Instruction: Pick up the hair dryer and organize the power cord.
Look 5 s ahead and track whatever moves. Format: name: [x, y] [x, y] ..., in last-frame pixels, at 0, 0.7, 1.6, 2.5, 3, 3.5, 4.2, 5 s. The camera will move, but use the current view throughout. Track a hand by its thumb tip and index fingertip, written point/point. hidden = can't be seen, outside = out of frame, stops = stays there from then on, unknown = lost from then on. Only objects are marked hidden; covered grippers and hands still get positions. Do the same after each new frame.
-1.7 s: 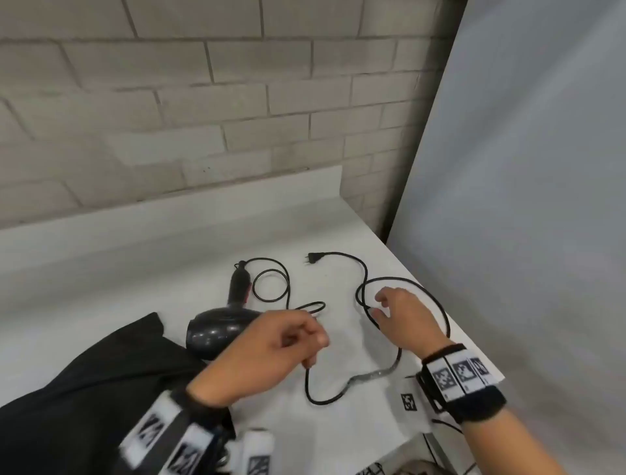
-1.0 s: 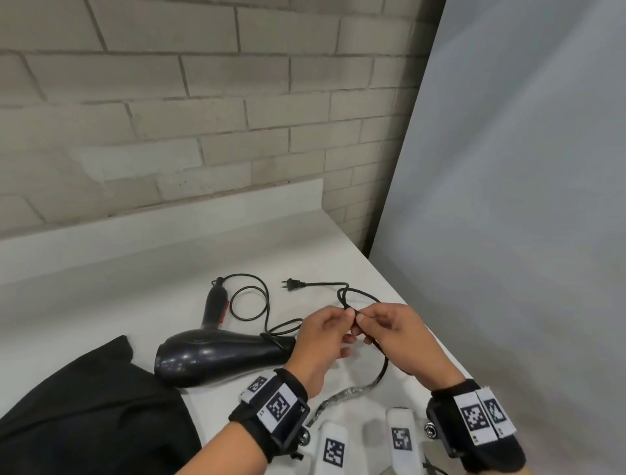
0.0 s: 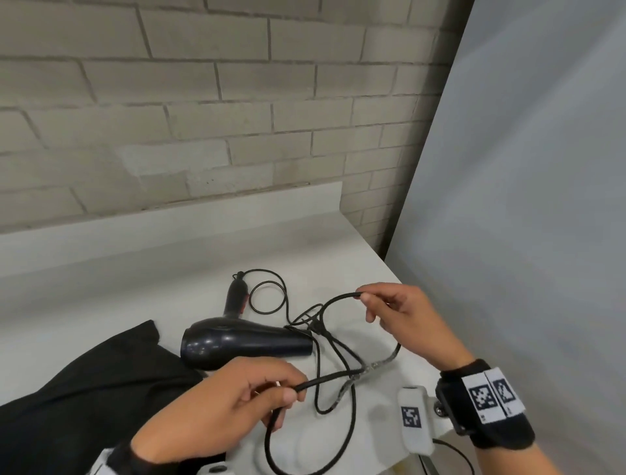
black hair dryer: [233, 339] [233, 339] [223, 336] [179, 340] [139, 367] [167, 369] [52, 462] [81, 458]
black power cord with plug: [333, 362] [315, 365] [345, 356] [299, 329] [278, 305] [233, 296] [204, 321] [262, 326]
left hand: [294, 390]/[303, 406] [227, 325]/[240, 330] [285, 370]/[288, 318] [210, 379]/[202, 316] [116, 446]/[145, 420] [204, 420]/[198, 413] [104, 222]/[113, 224] outside
right hand: [363, 294]/[354, 298] [396, 317]/[395, 311] [444, 268]/[433, 283] [320, 289]/[317, 281] [261, 242]/[259, 258] [181, 216]/[173, 221] [107, 228]/[101, 220] [295, 292]/[300, 308]

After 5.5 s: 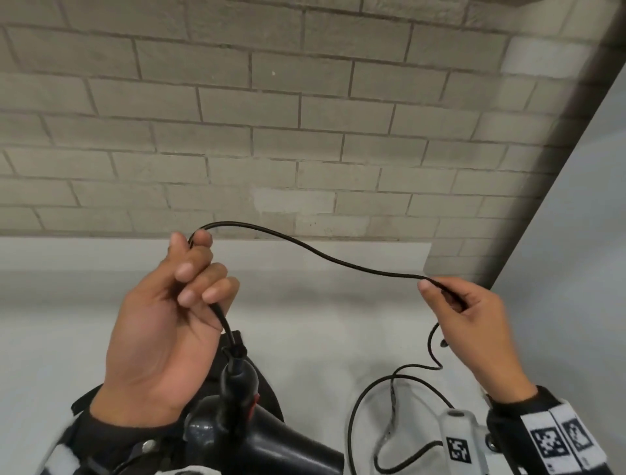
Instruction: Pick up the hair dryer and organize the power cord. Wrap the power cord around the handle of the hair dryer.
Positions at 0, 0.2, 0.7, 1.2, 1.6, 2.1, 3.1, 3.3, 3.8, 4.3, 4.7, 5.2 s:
black hair dryer: [245, 436] [245, 441] [252, 430] [263, 428] [266, 425] [269, 428] [261, 431] [266, 425] [269, 420] [282, 417] [281, 409] [284, 405]
black power cord with plug: [372, 272] [329, 322] [274, 387] [295, 296] [294, 302] [296, 306] [263, 303] [265, 295] [275, 313] [299, 311] [302, 294] [294, 298]
left hand: [179, 235]/[195, 239] [183, 254]/[200, 250] [224, 264]/[255, 244] [267, 291]/[303, 314] [268, 297]/[292, 330] [269, 305]/[294, 332] [197, 284]/[246, 283] [212, 278]/[254, 269] [254, 278]/[277, 268] [285, 299]/[321, 304] [289, 301]/[302, 333] [281, 299]/[297, 321]
right hand: [421, 285]/[418, 288] [375, 325]/[370, 335] [337, 413]/[328, 414] [310, 277]/[301, 282] [308, 283]/[296, 300] [319, 275]/[301, 295] [409, 377]/[412, 399] [407, 371]/[400, 380] [353, 413]/[360, 418] [327, 304]/[320, 308] [317, 288]/[302, 275] [304, 291]/[291, 308]

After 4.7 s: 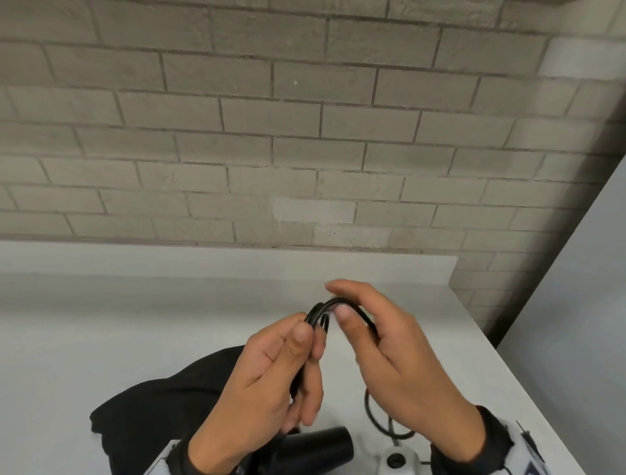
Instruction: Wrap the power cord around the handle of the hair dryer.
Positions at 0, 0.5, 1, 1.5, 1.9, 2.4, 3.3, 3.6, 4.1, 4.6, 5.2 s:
black hair dryer: [295, 454] [299, 449] [287, 442] [291, 434] [293, 423] [323, 420] [318, 428] [304, 433] [308, 430] [313, 433] [303, 431]
black power cord with plug: [321, 318] [311, 320] [290, 315] [287, 305] [280, 299] [321, 313] [330, 323] [323, 322] [320, 324] [321, 334] [291, 321]
left hand: [307, 329]/[320, 362] [298, 326]/[315, 349] [257, 290]/[280, 308] [243, 293]/[276, 283] [272, 289]/[289, 272] [326, 322]/[343, 301] [328, 331]/[338, 357] [329, 335]/[334, 348] [315, 331]/[319, 350] [310, 332]/[321, 351] [280, 314]/[294, 325]
right hand: [337, 312]/[321, 296] [322, 312]/[308, 330] [346, 404]/[352, 411] [446, 361]/[446, 368] [399, 394]/[388, 391] [369, 363]/[361, 359] [334, 332]/[320, 310] [345, 310]/[325, 302] [333, 310]/[315, 307] [336, 316]/[322, 332] [364, 404]/[362, 415]

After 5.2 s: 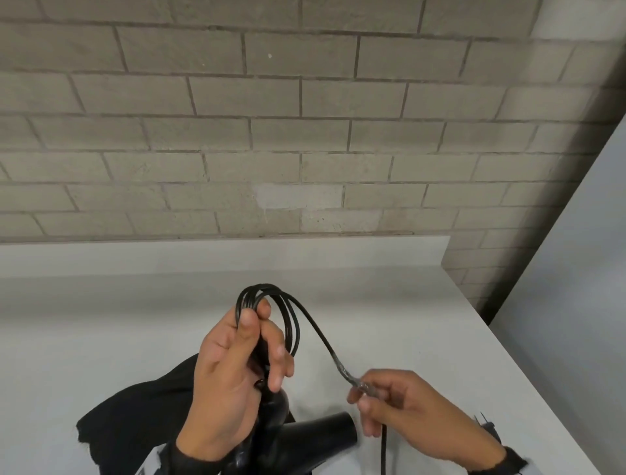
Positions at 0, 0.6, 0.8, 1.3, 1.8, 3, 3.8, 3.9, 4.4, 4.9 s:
black hair dryer: [286, 443] [293, 441] [294, 445] [289, 449] [285, 453] [302, 456] [304, 447] [304, 447] [313, 448] [309, 451]
black power cord with plug: [274, 318] [278, 311] [287, 315] [303, 322] [314, 343] [334, 361] [326, 352] [320, 350] [336, 361] [323, 340]
left hand: [255, 316]/[275, 324] [269, 315]/[284, 281] [282, 320]/[295, 283] [301, 325]/[316, 338] [307, 339]/[320, 365] [308, 324]/[304, 380] [304, 340]/[319, 355] [297, 336]/[313, 354] [314, 347]/[335, 331] [303, 328]/[322, 333]
right hand: [356, 399]/[354, 409] [392, 407]/[382, 397] [357, 428]/[351, 423] [345, 404]/[346, 350] [372, 330]/[360, 331] [353, 326]/[324, 342] [351, 320]/[343, 342] [343, 325]/[336, 348] [318, 363]/[332, 394] [321, 373]/[321, 367]

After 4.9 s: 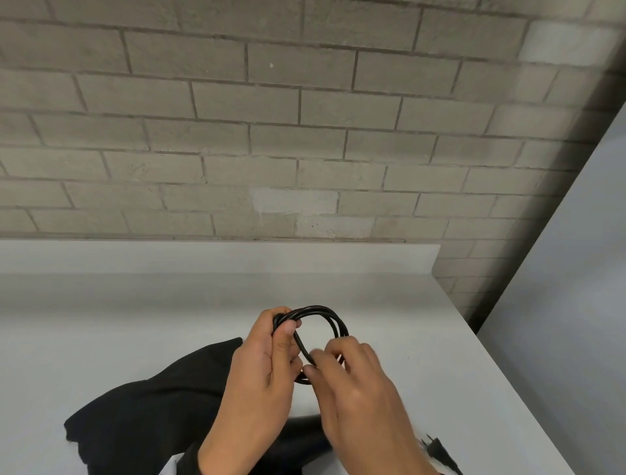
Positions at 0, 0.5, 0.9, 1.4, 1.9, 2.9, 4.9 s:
black hair dryer: [295, 443] [311, 440] [297, 447] [291, 440] [290, 439] [284, 428] [280, 425]
left hand: [293, 325]/[311, 331] [302, 332]/[319, 336] [303, 336]/[314, 333] [292, 325]/[300, 325] [294, 317]/[302, 320] [293, 317]/[300, 321] [289, 308]/[292, 309]
right hand: [309, 370]/[310, 365] [329, 308]/[320, 334] [299, 392]/[300, 337] [395, 342]/[381, 345] [307, 417]/[336, 347] [482, 356]/[484, 354] [315, 381]/[312, 385]

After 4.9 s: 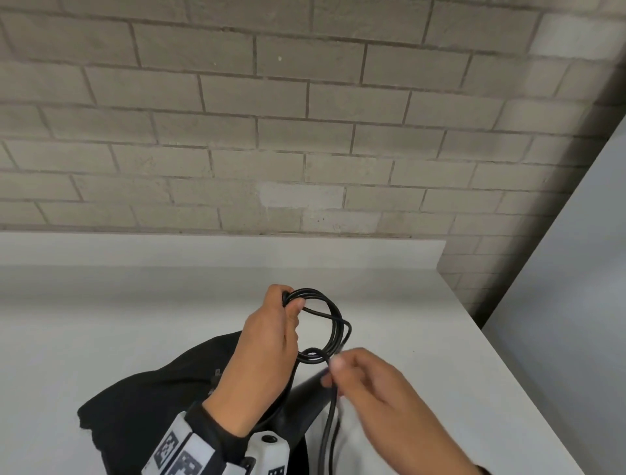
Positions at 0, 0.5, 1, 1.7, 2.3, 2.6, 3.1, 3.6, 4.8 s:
black hair dryer: [291, 413] [287, 402] [287, 399] [299, 404] [304, 395] [303, 395] [304, 394] [312, 394] [308, 404]
black power cord with plug: [318, 326] [295, 313] [299, 315] [325, 329] [315, 329] [316, 325] [310, 314] [311, 320] [325, 326]
left hand: [300, 300]/[302, 301] [271, 291]/[279, 295] [278, 293]/[284, 299] [319, 327]/[318, 324] [301, 314]/[308, 331] [292, 303]/[310, 321] [293, 302]/[311, 303] [303, 313]/[309, 282] [292, 302]/[308, 303]

